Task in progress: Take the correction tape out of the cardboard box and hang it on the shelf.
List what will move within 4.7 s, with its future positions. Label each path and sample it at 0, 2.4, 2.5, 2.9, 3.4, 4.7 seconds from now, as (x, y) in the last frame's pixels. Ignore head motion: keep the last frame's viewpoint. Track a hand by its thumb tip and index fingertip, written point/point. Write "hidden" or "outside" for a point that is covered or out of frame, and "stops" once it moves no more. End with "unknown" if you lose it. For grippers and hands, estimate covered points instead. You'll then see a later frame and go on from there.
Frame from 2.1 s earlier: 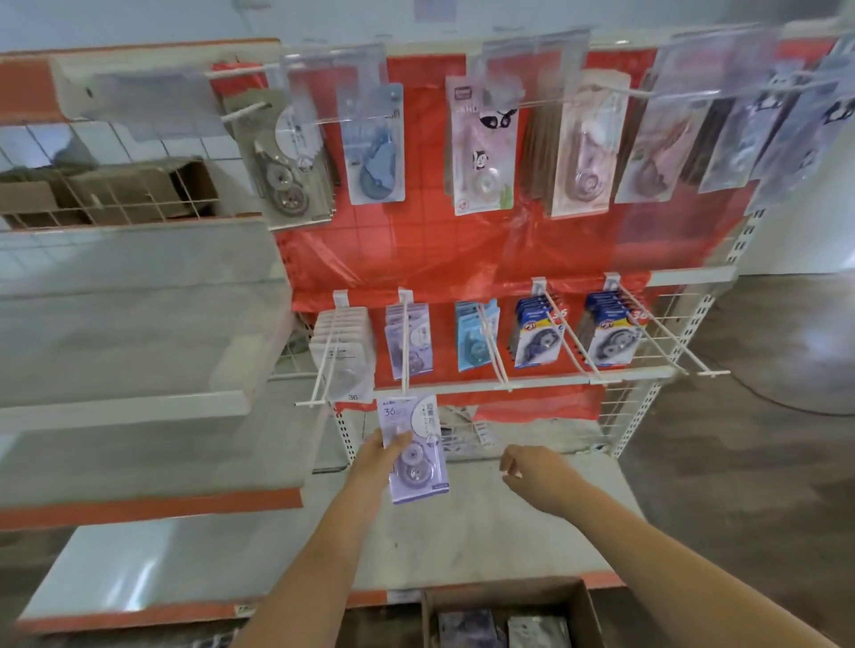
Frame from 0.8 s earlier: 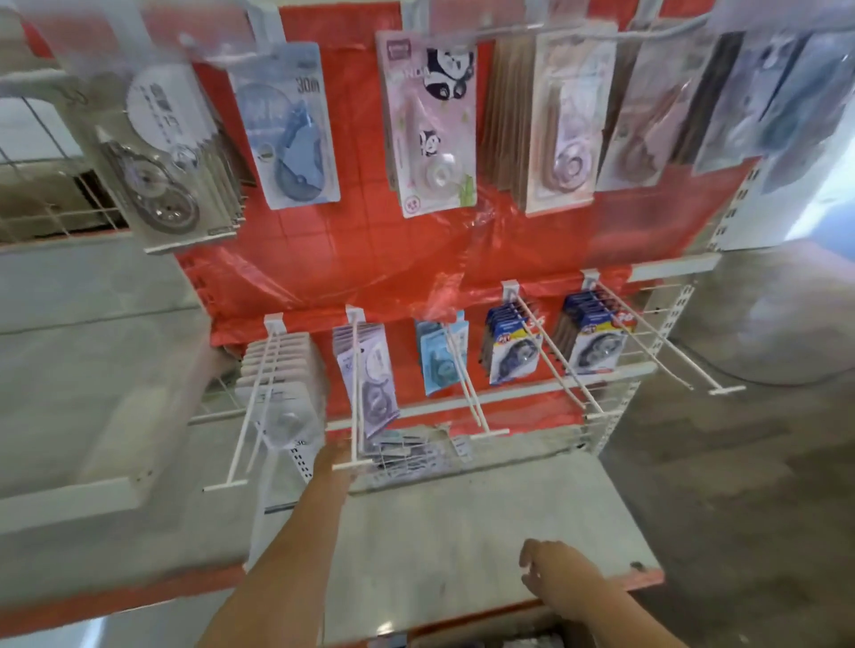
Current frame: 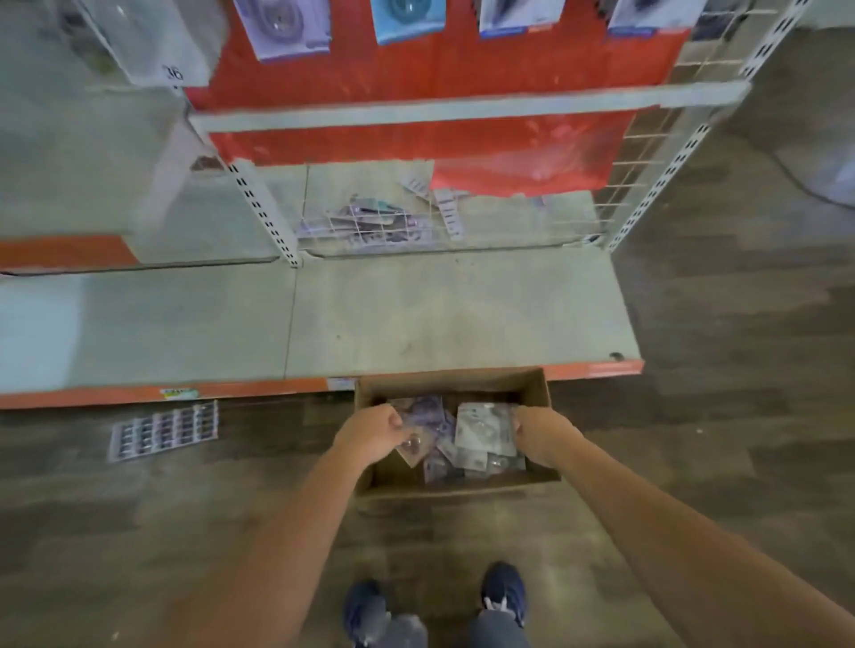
purple correction tape pack: (422, 410) hidden (407, 422) (386, 416) (311, 343) (211, 27)
white correction tape pack: (484, 426) (455, 441) (458, 437) (504, 441) (523, 354) (327, 154)
right hand: (518, 430)/(517, 427) (465, 440)/(463, 424) (469, 444)/(467, 425) (495, 449)/(490, 435) (537, 399)/(509, 352) (314, 150)/(324, 151)

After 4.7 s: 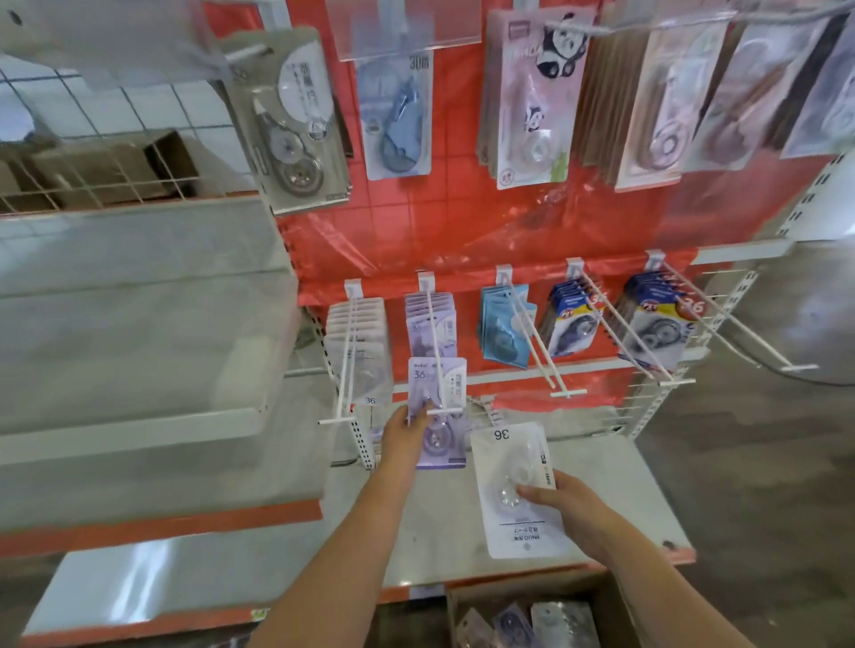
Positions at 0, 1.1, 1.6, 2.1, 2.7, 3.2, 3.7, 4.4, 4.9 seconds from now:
purple correction tape pack: (438, 412) (436, 344) stops
white correction tape pack: (517, 489) (570, 520) (609, 564) (620, 600) (633, 544) (614, 541) (562, 534) (361, 469) (345, 451)
left hand: (429, 404)/(428, 406) (492, 491)/(485, 499) (601, 573)/(581, 547) (623, 603)/(602, 586) (580, 598)/(550, 563) (563, 526)/(556, 513) (483, 524)/(478, 520) (276, 539)/(274, 529) (279, 516)/(272, 522)
right hand: (516, 493)/(510, 483) (567, 524)/(559, 507) (617, 580)/(598, 550) (633, 530)/(615, 482) (662, 497)/(660, 493) (661, 534)/(662, 530) (578, 553)/(563, 527) (360, 482)/(364, 464) (345, 458)/(350, 436)

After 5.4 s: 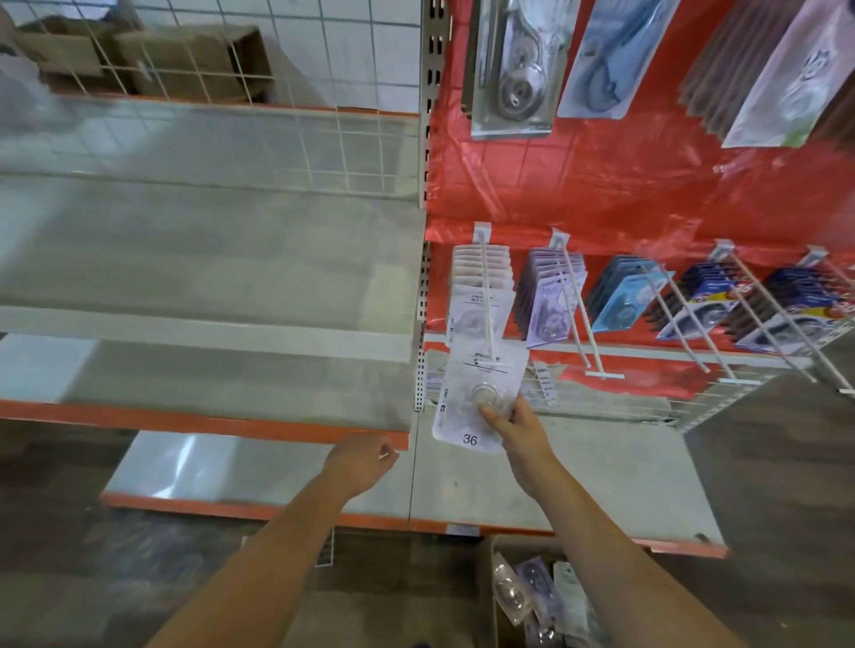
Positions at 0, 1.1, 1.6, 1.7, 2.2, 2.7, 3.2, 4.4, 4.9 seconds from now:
white correction tape pack: (478, 394) (480, 325) stops
purple correction tape pack with white back: (570, 597) (570, 597) (570, 597) (570, 597) (570, 597) (570, 597) (570, 597) (564, 586) (582, 578)
left hand: (396, 447)/(390, 448) (447, 443)/(441, 441) (580, 447)/(563, 427) (608, 462)/(588, 436) (638, 566)/(623, 549) (565, 610)/(555, 602) (509, 574)/(497, 559) (520, 590)/(507, 587) (523, 586)/(514, 579)
right hand: (478, 406)/(480, 388) (520, 370)/(535, 365) (705, 465)/(699, 443) (734, 483)/(723, 460) (730, 597)/(720, 583) (613, 621)/(611, 607) (586, 595)/(586, 587) (552, 616)/(573, 579) (582, 588)/(585, 586)

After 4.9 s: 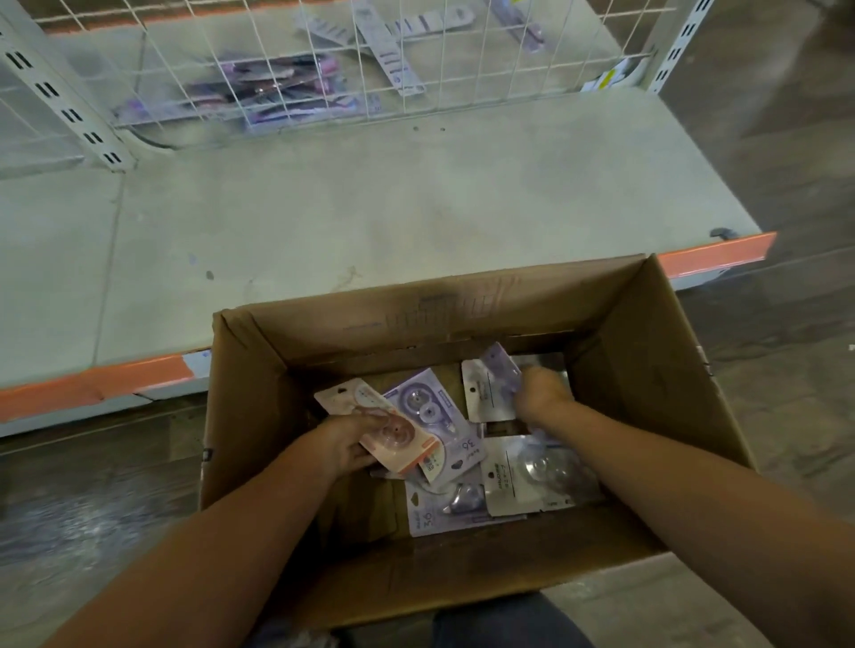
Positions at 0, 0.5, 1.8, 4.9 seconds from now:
purple correction tape pack with white back: (509, 375) outside hidden hidden
left hand: (393, 426)/(383, 420) (411, 422)/(393, 419) unknown
right hand: (511, 391)/(519, 387) (600, 383)/(614, 377) unknown

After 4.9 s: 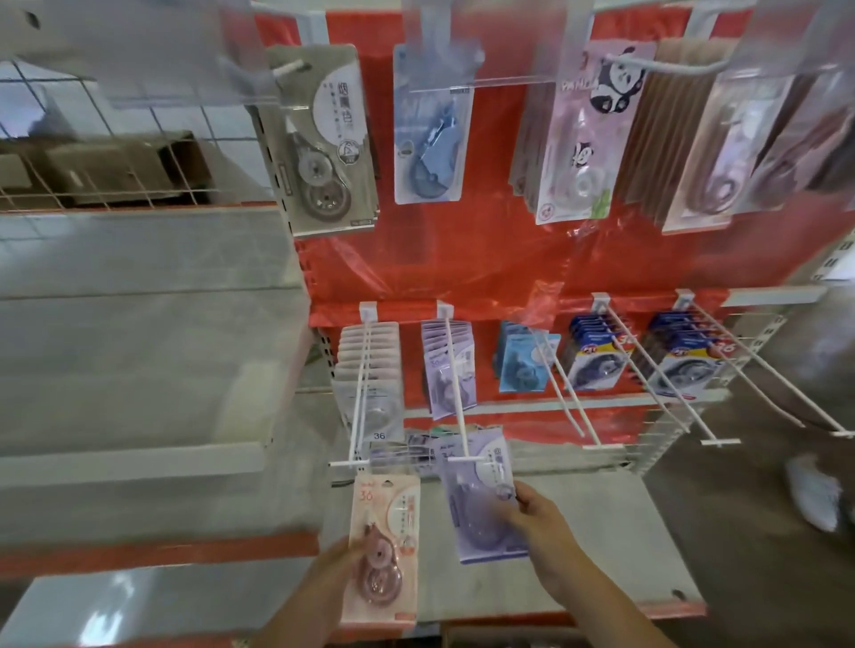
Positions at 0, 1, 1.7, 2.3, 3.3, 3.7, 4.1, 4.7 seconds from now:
pink correction tape pack: (382, 549) (381, 517) outside (786, 439) outside (840, 157) (761, 141) (815, 136)
purple correction tape pack with white back: (480, 494) (453, 393) (427, 368) stops
left hand: (382, 529)/(386, 534) (392, 502)/(390, 513) (465, 604)/(460, 610) (738, 389)/(700, 375) outside/(848, 178) (807, 140)/(726, 181) (745, 132)/(655, 182) (668, 305)/(633, 307)
right hand: (481, 507)/(481, 488) (468, 417)/(479, 428) (587, 578)/(573, 557) outside outside/(849, 317) outside/(828, 314) (811, 327)/(781, 319) (822, 317)/(781, 312)

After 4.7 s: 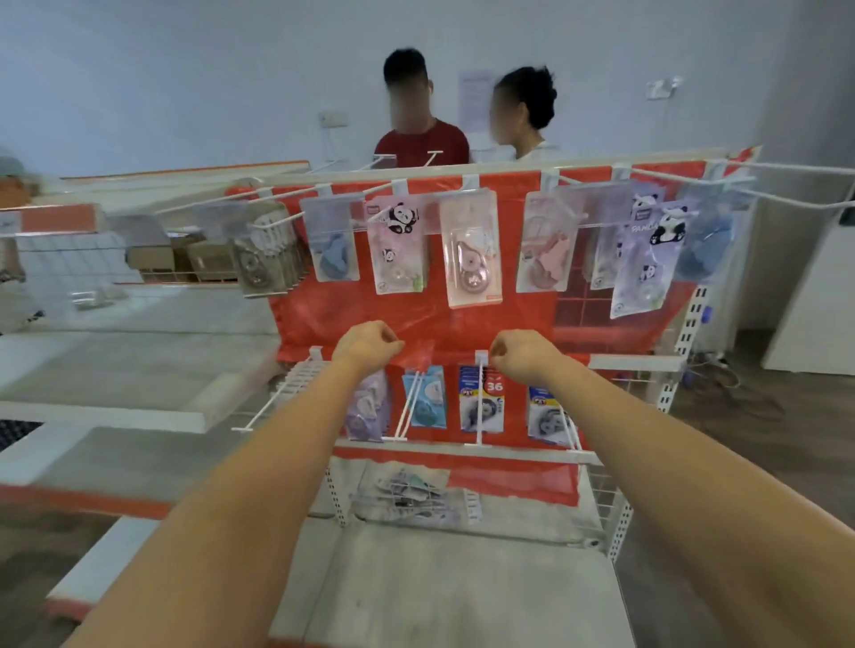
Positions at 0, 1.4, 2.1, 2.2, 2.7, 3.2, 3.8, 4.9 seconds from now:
purple correction tape pack: hidden outside outside outside outside outside outside (305, 493)
white correction tape pack: hidden outside outside outside outside outside outside (432, 500)
left hand: (402, 341)/(393, 342) outside outside outside outside outside outside (302, 504)/(319, 492)
right hand: (495, 353)/(491, 352) outside outside outside outside outside outside (427, 512)/(425, 502)

